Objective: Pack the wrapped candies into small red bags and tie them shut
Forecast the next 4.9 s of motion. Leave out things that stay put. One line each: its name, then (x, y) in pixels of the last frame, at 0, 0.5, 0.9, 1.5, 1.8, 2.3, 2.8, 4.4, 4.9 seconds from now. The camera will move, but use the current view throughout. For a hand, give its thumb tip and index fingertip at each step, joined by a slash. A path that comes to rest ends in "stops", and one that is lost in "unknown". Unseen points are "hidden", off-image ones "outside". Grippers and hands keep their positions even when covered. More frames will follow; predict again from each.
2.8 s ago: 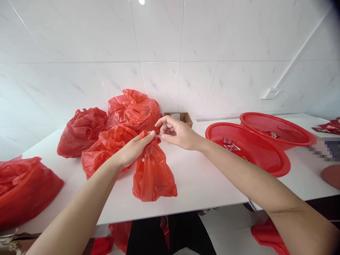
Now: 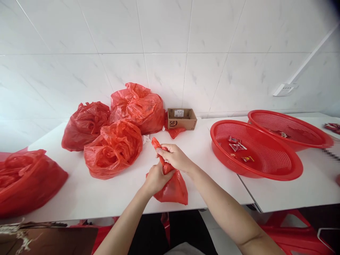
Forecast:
small red plastic bag: (171, 186) (169, 184) (168, 183) (168, 189) (163, 176) (172, 186) (167, 187) hidden outside
left hand: (172, 171)/(168, 167) (170, 164)/(171, 161) (151, 161)/(156, 168) (169, 159)/(171, 168) (164, 162)/(166, 163) (165, 173)/(166, 171) (159, 168)/(158, 163) unknown
right hand: (157, 147)/(160, 156) (157, 146)/(159, 155) (170, 137)/(168, 152) (150, 142)/(148, 142) (169, 158)/(167, 153) (170, 168)/(167, 168) (166, 168)/(164, 168) (172, 196)/(175, 200) (174, 199)/(177, 199)

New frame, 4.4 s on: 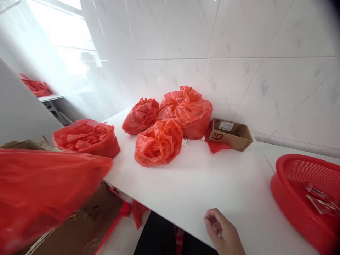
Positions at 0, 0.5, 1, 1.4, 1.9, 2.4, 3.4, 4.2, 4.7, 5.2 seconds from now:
small red plastic bag: hidden hidden hidden (172, 141) (224, 176) (199, 192) (195, 190) (207, 193) (205, 192) (204, 223)
large open red bag of bags: (158, 143) (158, 143) (158, 143) (151, 150) (156, 141) stops
red plastic basket: (313, 202) (313, 202) (313, 202) (313, 202) (313, 202) (313, 202) (313, 202) (313, 202) outside (330, 214)
right hand: (203, 220)/(206, 225) (203, 223)/(206, 225) (198, 185)/(193, 183) (181, 142)/(179, 143) (245, 189)/(242, 183) (253, 195)/(258, 202) (216, 204)/(215, 173) (266, 193)/(270, 174) (241, 190)/(243, 166) (296, 238)/(274, 203)

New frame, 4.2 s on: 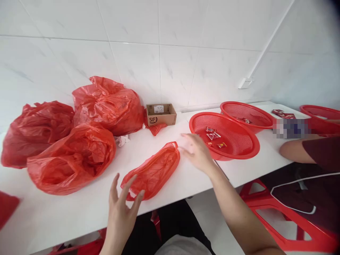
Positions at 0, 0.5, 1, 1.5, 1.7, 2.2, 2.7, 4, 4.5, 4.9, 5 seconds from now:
small red plastic bag: (153, 174) (153, 174) (159, 197) (162, 191) (163, 191) (162, 185) (161, 182) (160, 184) (159, 184) (159, 188) (158, 188)
red plastic basket: (224, 135) (212, 145) (212, 141) stops
dark candy with white lettering: (210, 144) (210, 144) (210, 144) (210, 144) (210, 144) (210, 144) (192, 150) (156, 188) (156, 188) (156, 188) hidden
bunch of red and white candy packets: (214, 135) (214, 135) (214, 135) (214, 135) (214, 135) (214, 135) (214, 135) hidden (203, 143) (169, 169) (159, 180)
left hand: (142, 193)/(136, 178) (136, 187)/(135, 185) (135, 199)/(130, 191) (139, 196)/(133, 187) (139, 197)/(134, 187) (145, 187)/(135, 177) (142, 191)/(132, 180) (141, 196)/(131, 182) (141, 197)/(130, 183) (142, 195)/(132, 179) (140, 196)/(131, 179)
right hand: (182, 148)/(182, 135) (171, 156)/(170, 138) (205, 162)/(195, 150) (214, 166)/(203, 158) (210, 160)/(206, 158) (169, 168)/(164, 158) (193, 154)/(190, 150) (185, 137)/(181, 129) (207, 148)/(202, 145) (175, 171)/(168, 169) (170, 175)/(162, 174)

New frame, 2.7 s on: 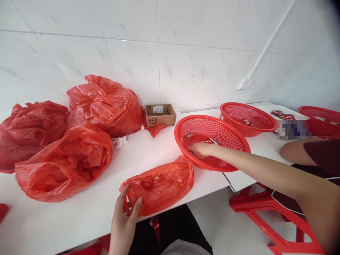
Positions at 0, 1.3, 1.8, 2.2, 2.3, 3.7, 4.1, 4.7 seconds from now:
small red plastic bag: (159, 186) (159, 189) (158, 188) (158, 193) (157, 194) (113, 213) (107, 219) (127, 194)
dark candy with white lettering: (192, 152) (155, 192) (155, 192) (155, 192) hidden hidden hidden hidden
bunch of red and white candy packets: (212, 142) hidden (203, 144) (168, 173) (158, 185) hidden (118, 220) hidden
left hand: (139, 196)/(129, 184) (138, 203)/(128, 186) (138, 204)/(128, 188) (139, 201)/(130, 184) (138, 203)/(128, 184) outside outside (130, 143)/(133, 155)
right hand: (192, 156)/(190, 152) (185, 139)/(181, 130) (207, 150)/(202, 146) (175, 176)/(167, 173) (170, 179)/(161, 178) (176, 152)/(170, 146) (166, 136)/(160, 130) (127, 146)/(112, 139)

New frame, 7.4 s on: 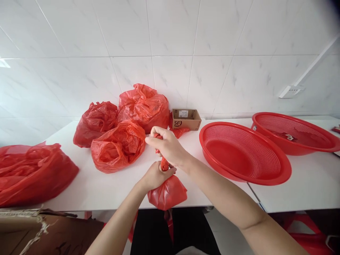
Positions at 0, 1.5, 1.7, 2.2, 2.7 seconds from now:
small red plastic bag: (167, 190) (161, 183) (160, 187) (166, 170) (165, 189)
left hand: (174, 168)/(172, 168) (169, 161)/(163, 169) (162, 150)/(157, 165) (163, 163)/(163, 161) (162, 166)/(153, 166)
right hand: (142, 142)/(155, 143) (150, 138)/(153, 139) (155, 144)/(154, 135) (167, 161)/(165, 157) (167, 168)/(166, 169)

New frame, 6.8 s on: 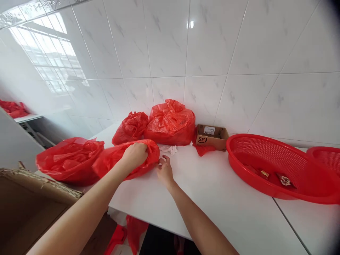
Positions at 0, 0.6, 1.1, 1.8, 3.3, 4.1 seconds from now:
small red plastic bag: hidden (149, 147) (157, 143) (189, 196) (198, 225) (212, 219)
large open red bag of bags: (127, 160) (138, 167) (141, 170) (135, 155) stops
left hand: (152, 150)/(148, 153) (135, 140)/(138, 143) (159, 161)/(156, 148) (180, 188)/(178, 174) (167, 218)/(174, 206) (176, 198)/(175, 191)
right hand: (154, 164)/(156, 161) (167, 154)/(167, 154) (165, 148)/(162, 150) (206, 174)/(195, 176) (227, 241)/(215, 217) (272, 236)/(262, 214)

